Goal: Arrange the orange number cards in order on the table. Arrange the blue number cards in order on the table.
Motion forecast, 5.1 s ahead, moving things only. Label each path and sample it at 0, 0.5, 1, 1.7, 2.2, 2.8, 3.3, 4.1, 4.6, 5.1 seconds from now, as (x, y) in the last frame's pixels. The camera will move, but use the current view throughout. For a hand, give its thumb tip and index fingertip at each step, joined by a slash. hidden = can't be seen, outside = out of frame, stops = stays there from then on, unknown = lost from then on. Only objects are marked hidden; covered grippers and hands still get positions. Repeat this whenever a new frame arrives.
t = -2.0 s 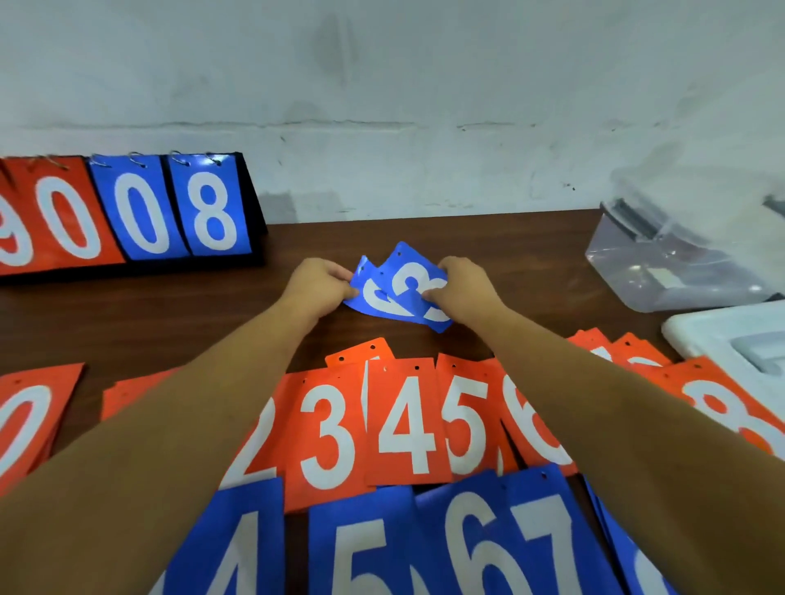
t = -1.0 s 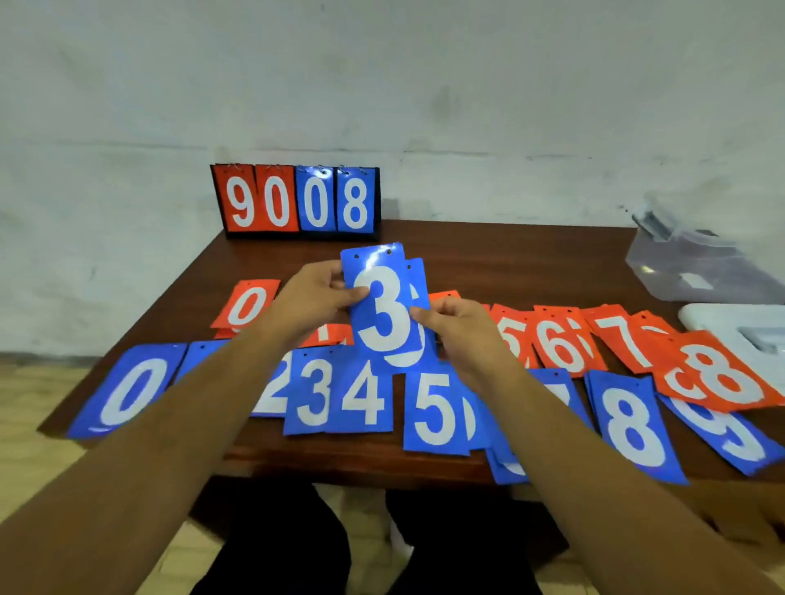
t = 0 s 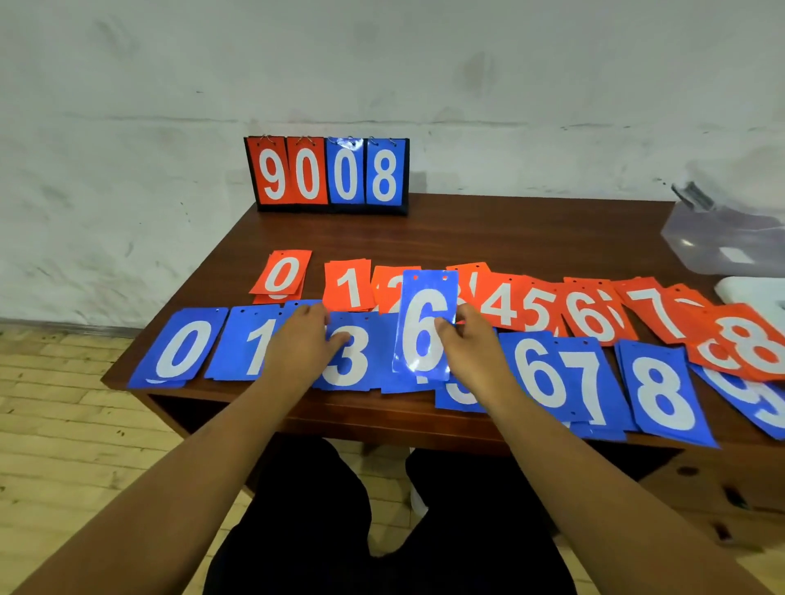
blue number 6 cards: (424, 326) (540, 359) (537, 382) (550, 395) stops
stack of orange number cards starting with 0: (282, 275) (282, 275) (282, 275) (282, 275) (282, 275) (282, 275) (281, 277) (288, 236) (283, 266) (281, 248)
orange number 1 cards: (348, 286) (348, 286) (348, 286) (348, 286) (348, 286) (348, 286) (348, 286) (348, 291) (358, 320) (341, 243)
left hand: (347, 329)/(326, 321) (495, 360)/(481, 332) (495, 376)/(484, 345) (337, 281)/(325, 273) (272, 249)/(268, 244) (228, 246)/(224, 248) (257, 258)/(254, 274) (277, 218)/(279, 227) (274, 249)/(273, 255) (274, 233)/(272, 237)
right hand: (434, 315)/(444, 317) (553, 344)/(575, 331) (553, 367)/(578, 359) (450, 270)/(461, 263) (327, 222)/(339, 216) (286, 235)/(304, 241) (290, 263)/(304, 277) (335, 238)/(345, 238) (365, 275)/(366, 258) (347, 200)/(352, 197)

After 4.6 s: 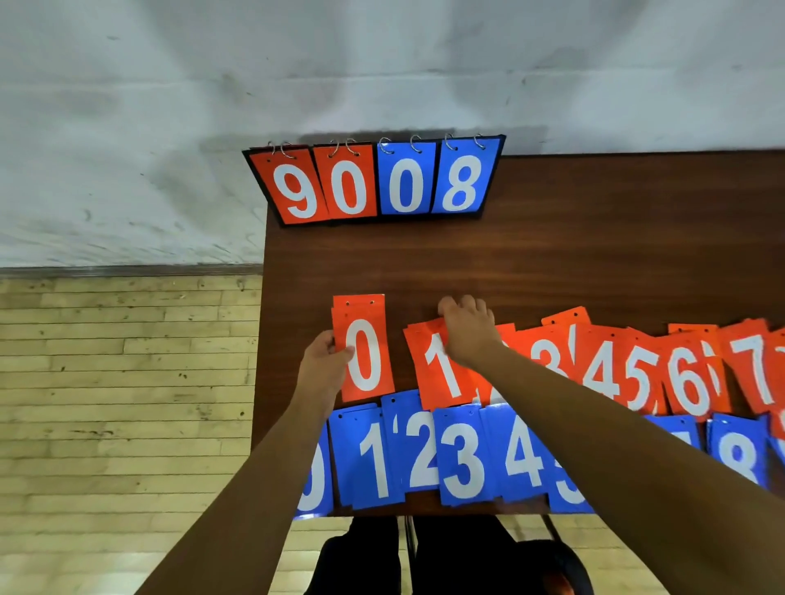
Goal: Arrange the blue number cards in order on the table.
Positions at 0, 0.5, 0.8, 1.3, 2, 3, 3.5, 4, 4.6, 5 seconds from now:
stack of orange number cards starting with 0: (363, 350) (357, 332) (399, 325) (416, 340) (399, 344) (476, 334) (462, 332) (447, 332) (434, 328) (482, 339)
orange number 1 cards: (439, 364) (423, 310) (427, 324) (412, 344) (393, 348) hidden hidden hidden hidden hidden
orange number 2 cards: (497, 368) (497, 368) (497, 368) (491, 363) (463, 349) (470, 331) (452, 334) (438, 336) (427, 329) hidden
orange number 3 cards: (545, 356) (545, 356) (545, 356) (545, 356) (545, 356) (545, 356) (529, 351) (503, 344) (512, 310) (478, 347)
left hand: (352, 342)/(345, 333) (349, 327)/(339, 315) (386, 320)/(397, 304) (408, 329)/(401, 314) (392, 336)/(380, 328) (469, 330)/(458, 322) (453, 324)/(443, 319) (439, 325)/(425, 322) (429, 320)/(415, 316) (477, 329)/(467, 323)
right hand: (452, 340)/(445, 308) (442, 292)/(441, 274) (445, 303)/(450, 274) (503, 352)/(504, 334) (463, 349)/(496, 329) (483, 323)/(494, 309) (524, 368)/(520, 344) (502, 354)/(541, 326) (536, 297)/(536, 291) (485, 338)/(505, 319)

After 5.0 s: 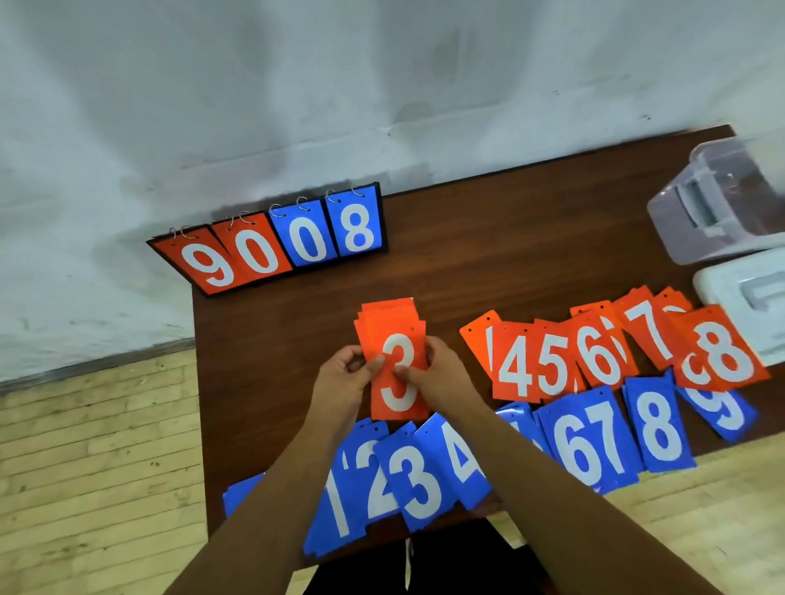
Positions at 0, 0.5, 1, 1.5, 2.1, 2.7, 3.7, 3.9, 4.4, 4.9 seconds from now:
stack of orange number cards starting with 0: (395, 362) (399, 359) (379, 357) (365, 359) (405, 400) (453, 357) (469, 325) (510, 328) (504, 333) (492, 340)
orange number 3 cards: (397, 369) (399, 366) (379, 363) (366, 364) hidden hidden hidden hidden hidden hidden
orange number 4 cards: (513, 362) (509, 355) (456, 338) (427, 344) (405, 412) (460, 366) (477, 328) hidden hidden hidden
orange number 5 cards: (553, 362) (553, 362) (553, 362) (553, 362) (553, 362) (557, 354) (507, 315) (508, 326) (503, 332) (492, 340)
orange number 6 cards: (599, 350) (599, 350) (599, 350) (599, 350) (599, 350) (599, 350) (599, 350) (599, 350) (593, 342) (561, 336)
left hand: (384, 355)/(378, 351) (390, 350)/(382, 347) (368, 347)/(362, 346) (358, 346)/(351, 347) (392, 391)/(391, 383) (444, 348)/(436, 344) (462, 318)/(455, 317) (504, 323)/(495, 318) (498, 327)/(487, 323) (486, 334)/(474, 331)
right hand: (396, 361)/(417, 339) (461, 374)/(474, 354) (452, 363)/(489, 325) (439, 341)/(441, 333) (416, 390)/(429, 378) (524, 377)/(538, 352) (522, 309)/(521, 304) (512, 322)/(517, 312) (567, 352)/(580, 334) (565, 345)/(618, 325)

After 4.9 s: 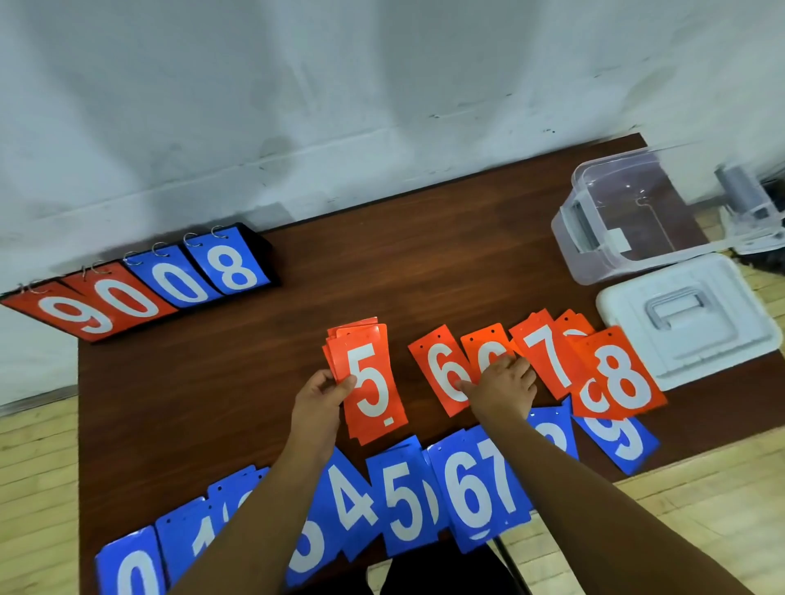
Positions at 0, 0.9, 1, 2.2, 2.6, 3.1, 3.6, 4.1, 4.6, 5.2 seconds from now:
stack of orange number cards starting with 0: (365, 382) (410, 364) (416, 363) (417, 350) (459, 348) (488, 353) (480, 356) (467, 355) (473, 349) (482, 351)
orange number 6 cards: (464, 364) (412, 360) (417, 358) (416, 348) hidden hidden hidden hidden hidden hidden
orange number 7 cards: (545, 352) (545, 352) (545, 352) (487, 340) (467, 347) (485, 352) (477, 354) (464, 354) hidden hidden
orange number 8 card: (622, 373) (622, 373) (622, 373) (622, 373) (622, 373) (615, 362) (581, 350) (491, 336) (473, 347) (481, 350)
orange number 8 card: (590, 390) (590, 390) (590, 390) (590, 390) (590, 390) (590, 390) (590, 390) (590, 390) (584, 360) (538, 347)
left hand: (356, 376)/(350, 371) (401, 363)/(396, 354) (409, 359)/(403, 351) (407, 342)/(398, 338) (450, 340)/(443, 333) (479, 349)/(470, 338) (471, 348)/(459, 339) (460, 347)/(453, 343) (465, 339)/(447, 327) (477, 341)/(463, 330)
right hand: (456, 377)/(512, 354) (414, 370)/(434, 351) (428, 366)/(447, 348) (496, 335)/(500, 330) (477, 341)/(492, 329) (587, 376)/(629, 371) (573, 377)/(578, 382) (509, 361)/(510, 353) (557, 365)/(601, 367) (568, 340)/(562, 340)

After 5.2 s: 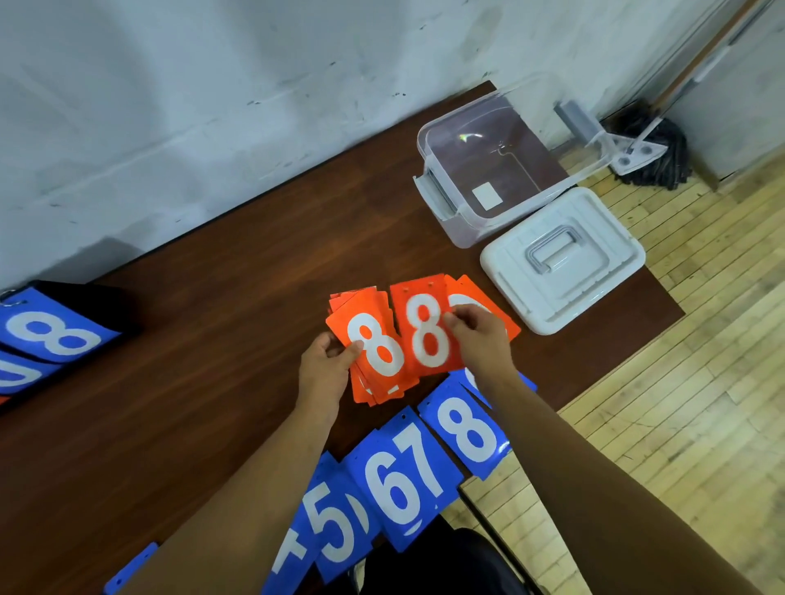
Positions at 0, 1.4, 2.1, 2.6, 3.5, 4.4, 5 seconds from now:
stack of orange number cards starting with 0: (372, 346) (356, 336) (324, 336) (325, 356) (306, 323) (451, 172) (461, 211)
orange number 9 cards: (478, 309) (360, 335) (315, 332) (317, 352) (292, 328) (451, 167) (462, 209)
left hand: (362, 338)/(349, 329) (331, 328)/(330, 322) (290, 327)/(273, 306) (286, 344)/(285, 353) (257, 339)/(254, 326) (429, 155)/(421, 149) (449, 185)/(438, 186)
right hand: (448, 313)/(444, 314) (365, 311)/(377, 308) (341, 323)/(346, 290) (348, 347)/(341, 336) (287, 342)/(296, 327) (477, 143)/(475, 145) (479, 182)/(489, 178)

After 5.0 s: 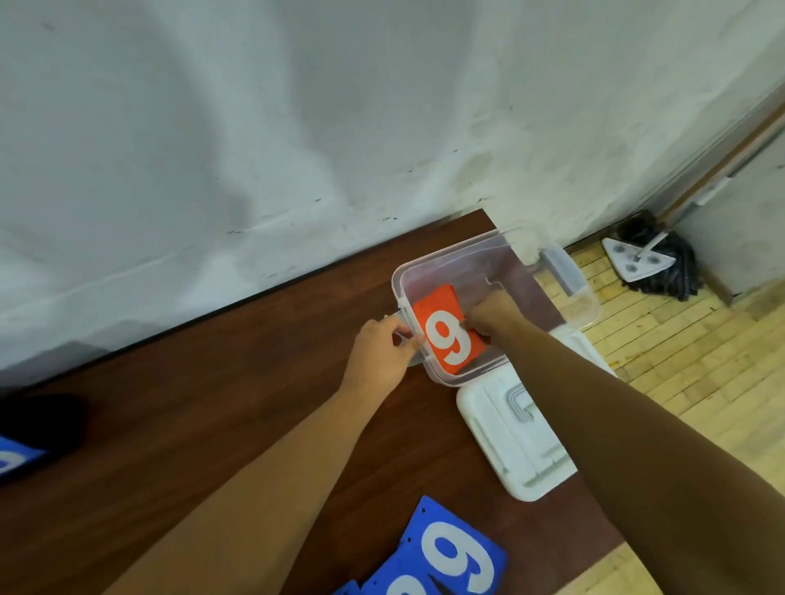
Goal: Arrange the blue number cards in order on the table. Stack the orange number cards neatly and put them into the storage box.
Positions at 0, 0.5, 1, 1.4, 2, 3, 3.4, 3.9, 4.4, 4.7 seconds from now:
left hand: (420, 332)/(411, 327) (384, 321)/(378, 323) (120, 438)/(121, 429) outside outside outside outside outside outside outside
right hand: (460, 318)/(472, 312) (443, 301)/(450, 312) (277, 386)/(305, 342) outside outside outside outside outside outside outside

